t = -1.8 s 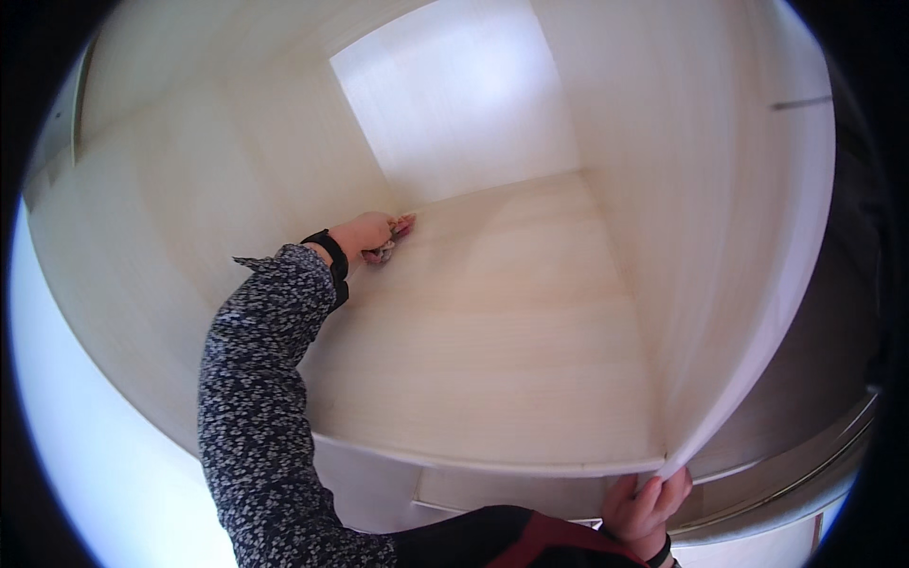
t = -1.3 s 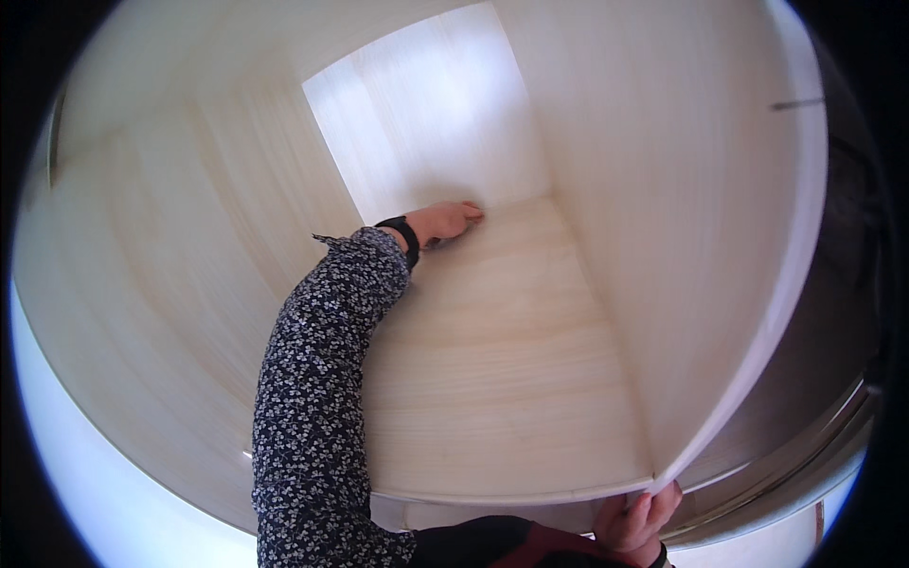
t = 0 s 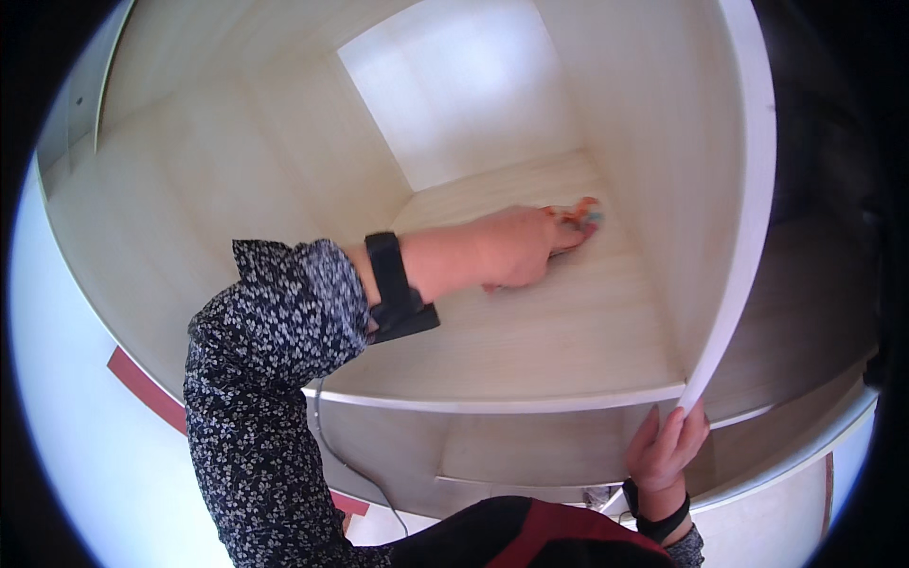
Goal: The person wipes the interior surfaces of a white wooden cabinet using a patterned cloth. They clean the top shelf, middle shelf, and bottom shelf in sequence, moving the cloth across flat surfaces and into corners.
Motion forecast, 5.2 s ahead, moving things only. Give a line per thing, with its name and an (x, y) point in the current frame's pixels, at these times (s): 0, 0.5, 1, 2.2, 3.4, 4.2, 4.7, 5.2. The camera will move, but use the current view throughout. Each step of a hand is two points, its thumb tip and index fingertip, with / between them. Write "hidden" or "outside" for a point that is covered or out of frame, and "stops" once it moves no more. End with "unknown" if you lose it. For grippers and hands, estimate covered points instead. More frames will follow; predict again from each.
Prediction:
orange and pink patterned cloth: (577, 223) (426, 191) (551, 214) (480, 217) (469, 245) (471, 260) (421, 274) (559, 237)
left hand: (512, 238)/(556, 226) (407, 187)/(426, 184) (526, 242)/(547, 221) (480, 206)/(482, 205) (471, 236)/(483, 244) (450, 275)/(481, 266) (407, 277)/(434, 277) (530, 230)/(563, 219)
right hand: (663, 414)/(678, 401) (664, 421)/(679, 413) (648, 394)/(656, 377) (659, 372)/(670, 351) (626, 406)/(634, 395) (636, 401)/(645, 385) (637, 397)/(643, 383) (644, 388)/(648, 370)

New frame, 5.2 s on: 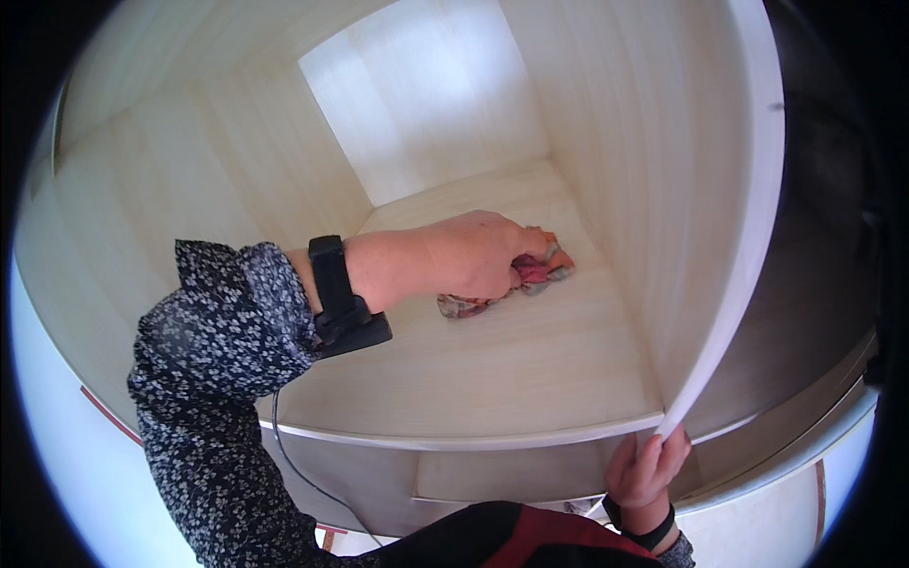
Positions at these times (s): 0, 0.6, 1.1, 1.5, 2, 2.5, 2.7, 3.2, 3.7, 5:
orange and pink patterned cloth: (525, 271) (530, 200) (481, 187) (526, 206) (502, 176) (561, 162) (594, 180) (679, 331) (689, 336) (668, 319)
left hand: (490, 267)/(527, 248) (510, 210)/(533, 203) (474, 191)/(487, 188) (536, 194)/(541, 198) (496, 176)/(506, 175) (553, 176)/(561, 170) (587, 193)/(594, 186) (666, 354)/(673, 346) (688, 321)/(697, 321) (639, 315)/(658, 325)
right hand: (646, 435)/(658, 429) (634, 465)/(643, 463) (629, 463)/(645, 453) (628, 465)/(645, 457) (641, 457)/(646, 456) (641, 457)/(643, 455) (645, 456)/(651, 452) (673, 424)/(678, 420) (683, 425)/(697, 420) (662, 432)/(671, 427)

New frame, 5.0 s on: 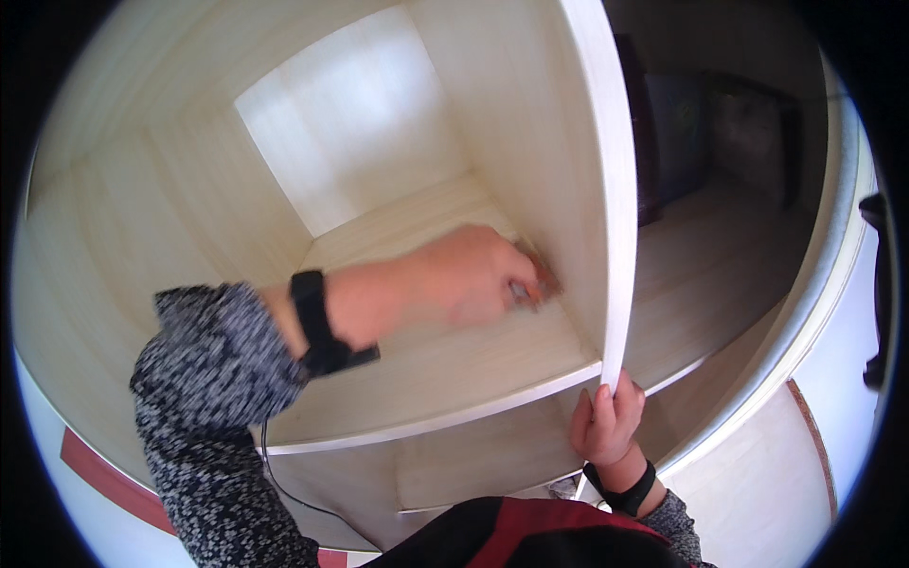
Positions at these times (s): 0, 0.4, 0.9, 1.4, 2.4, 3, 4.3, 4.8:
orange and pink patterned cloth: (531, 281) (366, 267) (516, 318) (312, 323) (287, 315) (301, 428) (211, 434) (213, 375)
left hand: (497, 294)/(524, 293) (361, 275)/(364, 274) (455, 328)/(471, 313) (309, 326)/(311, 318) (281, 311)/(280, 312) (301, 418)/(301, 419) (222, 441)/(226, 417) (153, 322)/(200, 320)
right hand: (597, 393)/(603, 379) (605, 386)/(610, 373) (613, 383)/(623, 369) (612, 381)/(625, 366) (606, 379)/(622, 363) (606, 381)/(620, 364) (579, 375)/(590, 346) (580, 381)/(590, 355)

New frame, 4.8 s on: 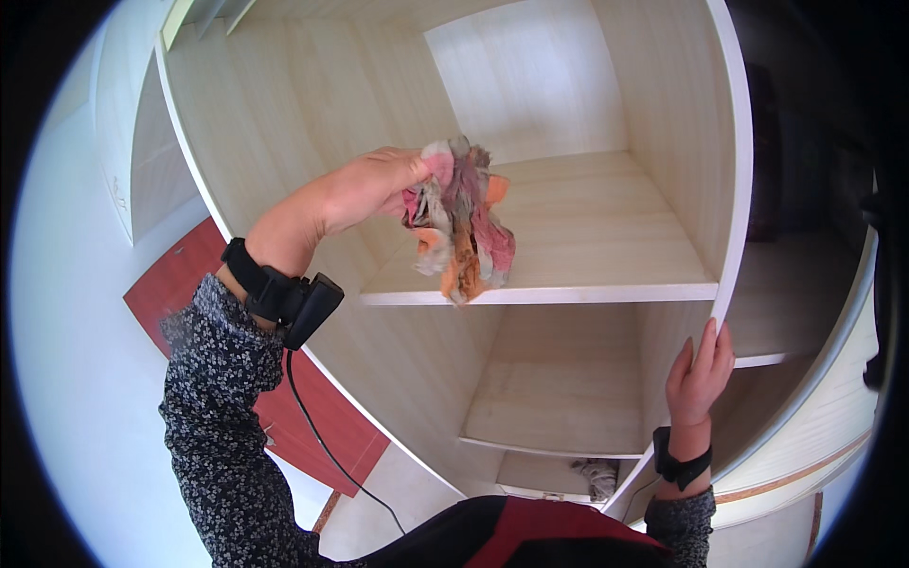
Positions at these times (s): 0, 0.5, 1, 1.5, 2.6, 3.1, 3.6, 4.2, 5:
orange and pink patterned cloth: (459, 217) (475, 338) (480, 364) (463, 363) (539, 245) (480, 133) (476, 171) (460, 194) (403, 173)
left hand: (440, 154)/(455, 176) (440, 301)/(462, 299) (421, 316)/(454, 327) (407, 304)/(435, 315) (526, 234)/(520, 215) (465, 113)/(468, 108) (467, 154)/(464, 156) (457, 185)/(458, 189) (399, 174)/(398, 169)
right hand: (695, 344)/(713, 319) (697, 343)/(716, 315) (700, 343)/(719, 315) (701, 345)/(719, 316) (702, 353)/(717, 327) (697, 376)/(716, 352) (697, 400)/(717, 378) (675, 383)/(703, 356) (657, 363)/(689, 332)

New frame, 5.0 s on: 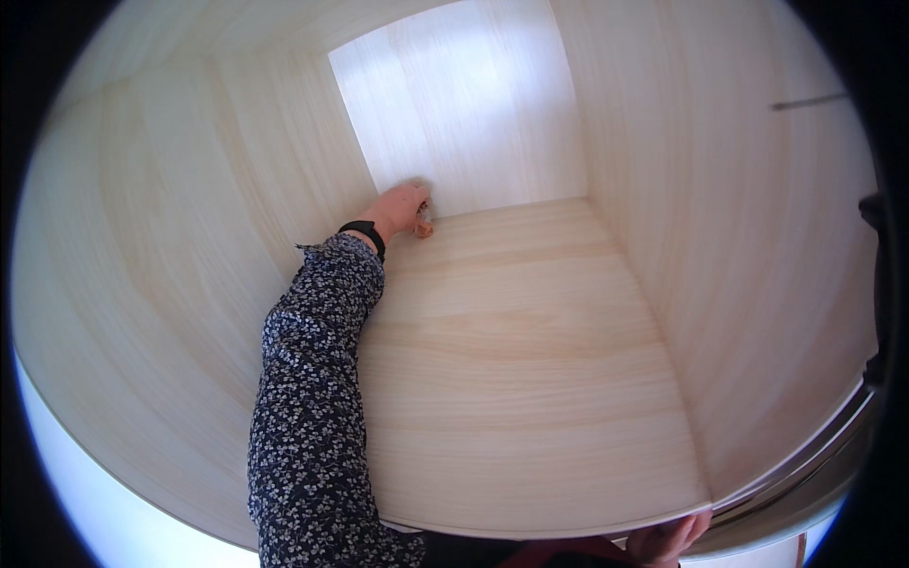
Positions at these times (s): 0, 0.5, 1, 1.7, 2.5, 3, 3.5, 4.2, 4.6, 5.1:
orange and pink patterned cloth: (423, 216) (410, 222) (444, 179) (426, 215) (499, 219) (400, 240) (434, 224) (498, 197) (524, 225) (640, 372)
left hand: (419, 217)/(418, 210) (406, 223)/(401, 221) (432, 152)/(428, 153) (424, 215)/(430, 219) (491, 222)/(502, 219) (389, 237)/(387, 229) (366, 225)/(364, 226) (490, 194)/(497, 193) (526, 231)/(535, 229) (615, 377)/(655, 358)
right hand: (649, 509)/(689, 504) (651, 514)/(685, 504) (646, 540)/(678, 545) (634, 543)/(668, 542) (597, 532)/(620, 529) (633, 542)/(662, 539) (646, 539)/(673, 538) (585, 539)/(593, 549) (616, 530)/(617, 551) (653, 462)/(670, 451)

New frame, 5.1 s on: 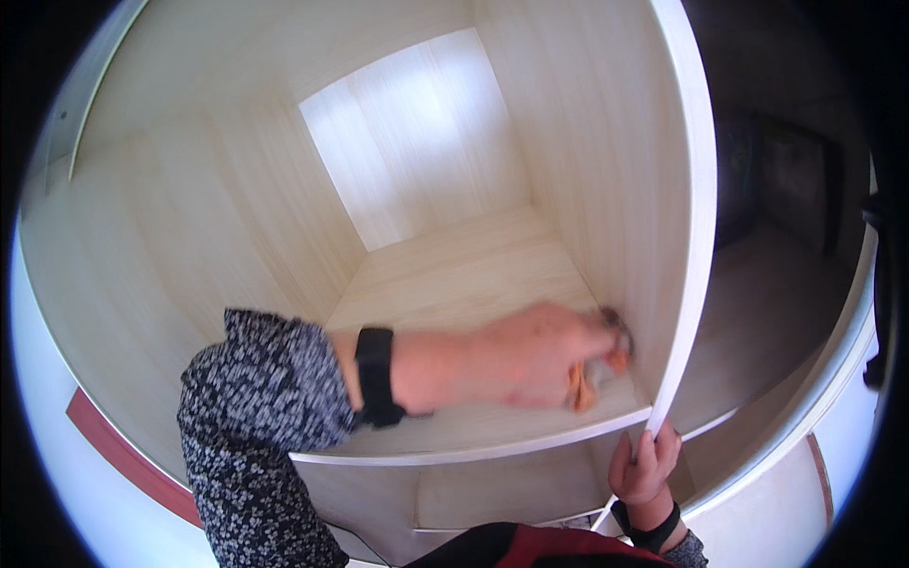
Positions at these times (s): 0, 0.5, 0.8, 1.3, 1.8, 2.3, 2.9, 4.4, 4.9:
orange and pink patterned cloth: (601, 361) (410, 243) (349, 290) (570, 327) (424, 238) (525, 280) (532, 331) (614, 310) (574, 344)
left hand: (575, 371)/(613, 344) (413, 259)/(417, 256) (355, 292)/(351, 293) (520, 347)/(531, 342) (412, 248)/(410, 247) (495, 274)/(487, 262) (490, 300)/(519, 304) (579, 357)/(578, 351) (539, 399)/(539, 393)
right hand: (637, 441)/(651, 429) (692, 434)/(721, 423) (671, 456)/(696, 448) (621, 414)/(633, 392) (632, 264)/(638, 237) (631, 237)/(636, 210) (634, 234)/(639, 204) (629, 287)/(612, 278) (589, 336)/(588, 318)

